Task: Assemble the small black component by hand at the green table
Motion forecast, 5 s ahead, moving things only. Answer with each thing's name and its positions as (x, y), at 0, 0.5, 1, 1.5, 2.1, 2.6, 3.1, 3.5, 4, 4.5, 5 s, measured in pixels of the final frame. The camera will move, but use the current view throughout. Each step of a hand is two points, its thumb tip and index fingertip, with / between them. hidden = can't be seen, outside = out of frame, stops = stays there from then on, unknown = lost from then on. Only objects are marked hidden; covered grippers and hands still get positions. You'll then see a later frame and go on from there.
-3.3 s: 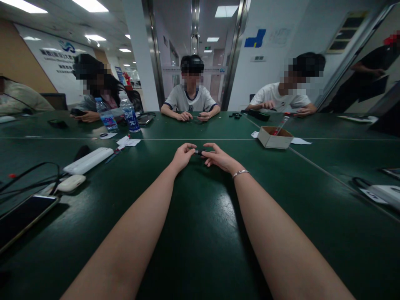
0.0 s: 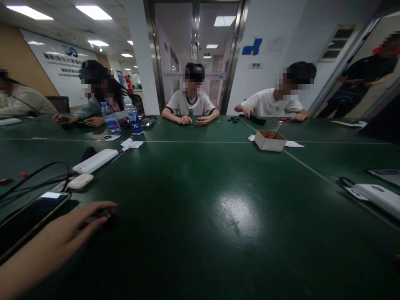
small black cylindrical component: hidden (195, 159) (199, 154) (200, 154) (205, 151) stops

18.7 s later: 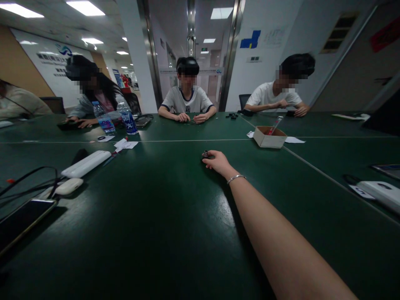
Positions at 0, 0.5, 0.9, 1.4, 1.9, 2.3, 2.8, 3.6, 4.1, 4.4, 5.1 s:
right hand: (202, 161)/(202, 157) (201, 160)/(202, 156) (201, 159)/(202, 156) (201, 156)/(202, 153) (200, 160)/(201, 159) (206, 155)/(204, 151) stops

